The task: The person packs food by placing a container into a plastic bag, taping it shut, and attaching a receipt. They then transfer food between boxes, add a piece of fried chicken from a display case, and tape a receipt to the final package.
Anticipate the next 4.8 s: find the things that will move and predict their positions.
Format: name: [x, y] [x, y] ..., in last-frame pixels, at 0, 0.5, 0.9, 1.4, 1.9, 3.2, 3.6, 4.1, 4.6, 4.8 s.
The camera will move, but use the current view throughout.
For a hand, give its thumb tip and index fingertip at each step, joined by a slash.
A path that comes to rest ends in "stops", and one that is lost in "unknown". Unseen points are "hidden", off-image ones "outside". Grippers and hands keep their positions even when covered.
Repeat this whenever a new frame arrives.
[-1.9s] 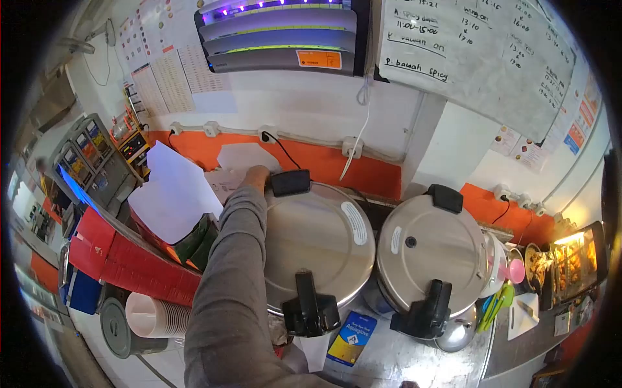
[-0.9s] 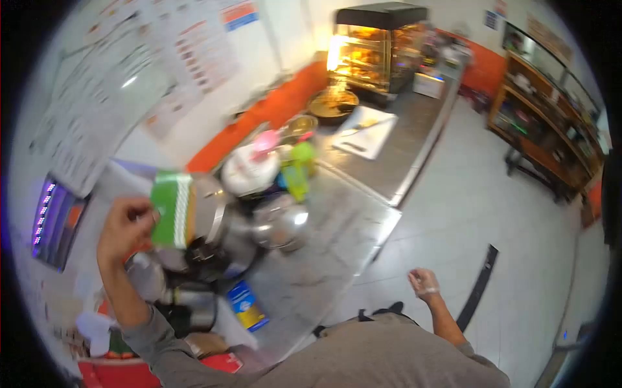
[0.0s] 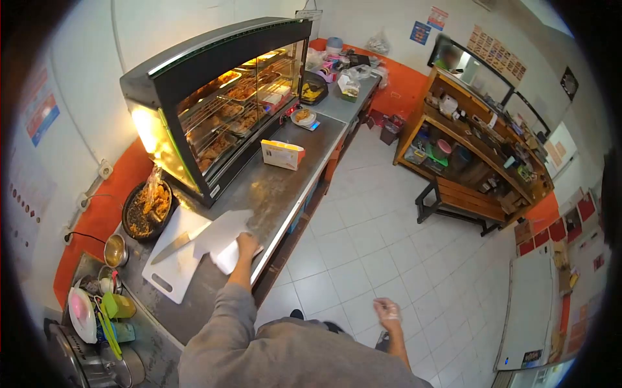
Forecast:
white and yellow takeaway box: [225, 242] [252, 199] [255, 199] [255, 199] [255, 199] [260, 194] [258, 192] stops
white and yellow takeaway box: [282, 154] [282, 154] [284, 152] [292, 138] stops
piece of fried chicken: [302, 115] [302, 115] [300, 116] [300, 117] [303, 106] [260, 191] stops
wrapped rice ball: hidden hidden [291, 164] [291, 164] [291, 164] [290, 159] [270, 200] [260, 206] stops
clear plastic glove: [388, 312] [370, 150] [313, 112] [310, 113] [307, 98] [294, 152] [272, 183] [296, 116] [322, 97] [315, 103]
left hand: [254, 237]/[252, 237] [281, 176]/[274, 180] [283, 151]/[272, 153] [278, 128]/[273, 123] [295, 162]/[289, 163] [266, 213]/[263, 218] [262, 212]/[261, 215] [296, 163]/[299, 163] [318, 98]/[318, 97] [308, 93]/[318, 97]
right hand: [375, 304]/[376, 302] [359, 144]/[360, 146] [308, 110]/[306, 109] [307, 113]/[305, 112] [305, 99]/[302, 97] [291, 155]/[285, 150] [273, 188]/[261, 187] [284, 114]/[284, 111] [313, 91]/[316, 86] [312, 95]/[311, 93]

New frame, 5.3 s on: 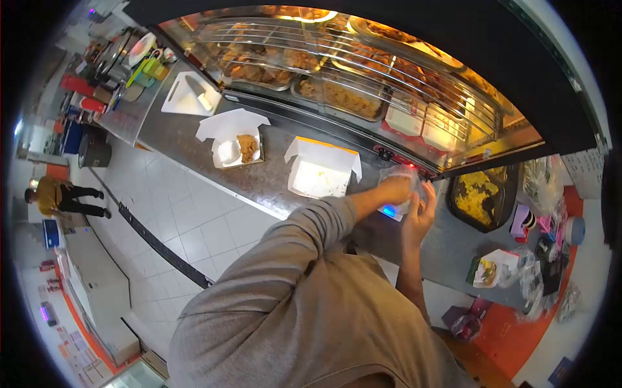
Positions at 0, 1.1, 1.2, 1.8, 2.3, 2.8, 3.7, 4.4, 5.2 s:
white and yellow takeaway box: [235, 141] [235, 141] [235, 141] [235, 141] [237, 149] [233, 146] [235, 143] [232, 150] [235, 154]
white and yellow takeaway box: [322, 171] [310, 182] [306, 171] [405, 219] [306, 186] [312, 171] [348, 172] [341, 171] [341, 171]
clear plastic glove: [400, 181] hidden hidden [358, 182] [360, 172] [397, 184] stops
left hand: [416, 193]/[410, 187] [377, 229]/[385, 214] [368, 219]/[375, 204] [343, 199]/[347, 182] [224, 134]/[221, 136] [238, 151]/[232, 138] [338, 189]/[345, 166] [222, 156]/[216, 150] [216, 157]/[224, 162]
right hand: [410, 193]/[419, 181] [318, 192]/[335, 175] [312, 183]/[332, 172] [401, 233]/[416, 214] [325, 187]/[335, 168] [394, 192]/[394, 184] [408, 192]/[412, 183] [253, 147]/[258, 142] [259, 144]/[264, 144]

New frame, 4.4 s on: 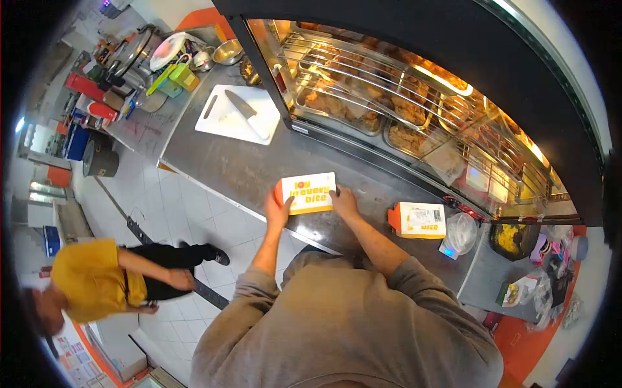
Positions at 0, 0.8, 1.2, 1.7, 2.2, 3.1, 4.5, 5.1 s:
white and yellow takeaway box: [308, 193] [314, 199] [317, 205] [320, 205] [322, 208] stops
white and yellow takeaway box: [419, 220] [419, 220] [419, 220] [419, 220] [419, 220] [420, 233] [422, 232] [419, 220]
printed paper receipt: [424, 216] [424, 216] [424, 216] [424, 216] [424, 216] [418, 229] [420, 227] [463, 214]
left hand: [292, 198]/[281, 188] [287, 199]/[293, 204] [290, 208]/[290, 202] [303, 224]/[321, 202] [312, 233]/[324, 219] [406, 246]/[412, 211] [408, 248]/[417, 216] [404, 240]/[414, 214]
right hand: [332, 191]/[334, 185] [341, 190]/[341, 188] [343, 198]/[343, 195] [343, 221]/[334, 205] [344, 231]/[339, 219] [416, 235]/[416, 218] [417, 232]/[419, 225] [476, 218]/[474, 215]

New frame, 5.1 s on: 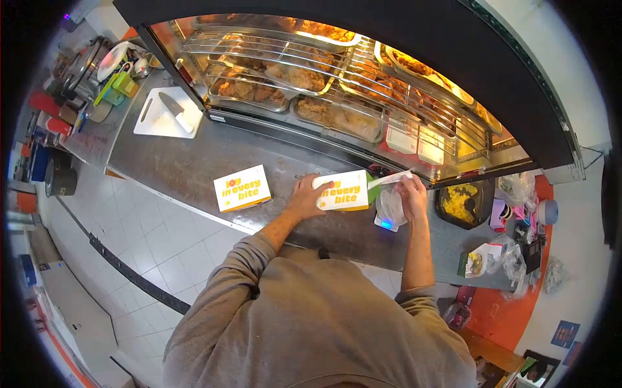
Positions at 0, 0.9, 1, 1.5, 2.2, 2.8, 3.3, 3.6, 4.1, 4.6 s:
white and yellow takeaway box: [242, 188] [242, 188] [242, 188] [245, 189] [361, 275] [449, 253] [449, 259] [465, 279] [506, 267] [490, 268]
printed paper receipt: [389, 179] [249, 178] [240, 184] [247, 187] [353, 274] [448, 252] [448, 256] [464, 281] [506, 266] [490, 270]
left hand: [327, 214]/[333, 184] [226, 185]/[230, 191] [221, 193]/[223, 199] [229, 192]/[227, 189] [342, 260]/[340, 249] [441, 264]/[441, 251] [451, 276]/[454, 259] [471, 287]/[472, 278] [506, 282]/[516, 270] [497, 282]/[497, 271]
right hand: [404, 181]/[402, 178] [269, 174]/[270, 174] [259, 176]/[262, 177] [264, 174]/[270, 175] [391, 291]/[393, 285] [506, 290]/[503, 287] [505, 223]/[502, 226] [502, 232]/[501, 233] [516, 274]/[512, 275] [500, 277]/[498, 274]

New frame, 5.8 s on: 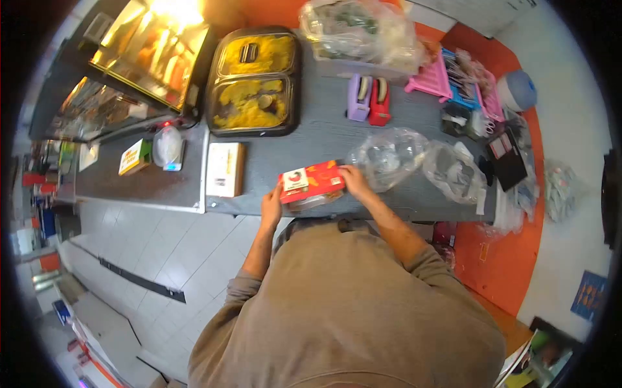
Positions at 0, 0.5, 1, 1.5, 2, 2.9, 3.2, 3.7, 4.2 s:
red takeaway meal box: [312, 184] [314, 187] [312, 184] [320, 179] [327, 174] stops
printed paper receipt: [481, 202] [481, 202] [481, 202] [485, 202] [477, 199] [332, 176] [336, 175] [333, 175] [331, 173]
left hand: [279, 185]/[284, 189] [294, 195]/[289, 170] [301, 210]/[314, 195] [312, 204]/[314, 184] [335, 193]/[322, 180] [340, 187]/[331, 172] [342, 181]/[328, 168] [333, 177]/[299, 169] [343, 198]/[315, 168]
right hand: [339, 168]/[337, 168] [338, 186]/[335, 173] [339, 202]/[337, 193] [484, 216]/[485, 215] [476, 207]/[477, 210] [343, 182]/[351, 188] [373, 162]/[382, 164] [387, 114]/[384, 114] [394, 126]/[391, 128]

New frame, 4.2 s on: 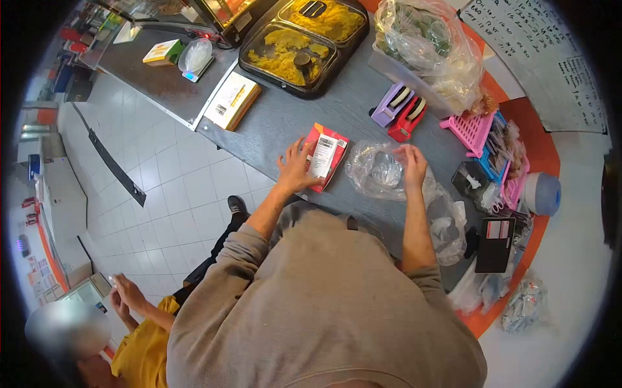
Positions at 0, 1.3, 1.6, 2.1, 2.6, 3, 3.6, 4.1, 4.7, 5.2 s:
red takeaway meal box: [324, 157] [318, 155] [311, 157] [306, 156] [298, 132] [298, 136] [298, 140] [299, 140] [299, 141] [297, 133]
printed paper receipt: [324, 156] [317, 149] [306, 134] [306, 134] [306, 134] [306, 134] [306, 134] [306, 134] [306, 134] hidden
left hand: [321, 185]/[311, 143] [310, 173]/[300, 137] [290, 142]/[294, 134] [295, 184]/[277, 151] [277, 109]/[278, 107] [272, 125]/[259, 114] [248, 118]/[256, 116] [265, 144]/[270, 137] [262, 138]/[269, 137] [258, 123]/[268, 126]
right hand: [408, 148]/[405, 148] [333, 164]/[350, 143] [331, 165]/[350, 143] [338, 152]/[352, 132] [346, 150]/[346, 147] [344, 162]/[340, 164] [342, 123]/[350, 123] [329, 143]/[338, 132] [332, 141]/[339, 131] [340, 121]/[341, 120]

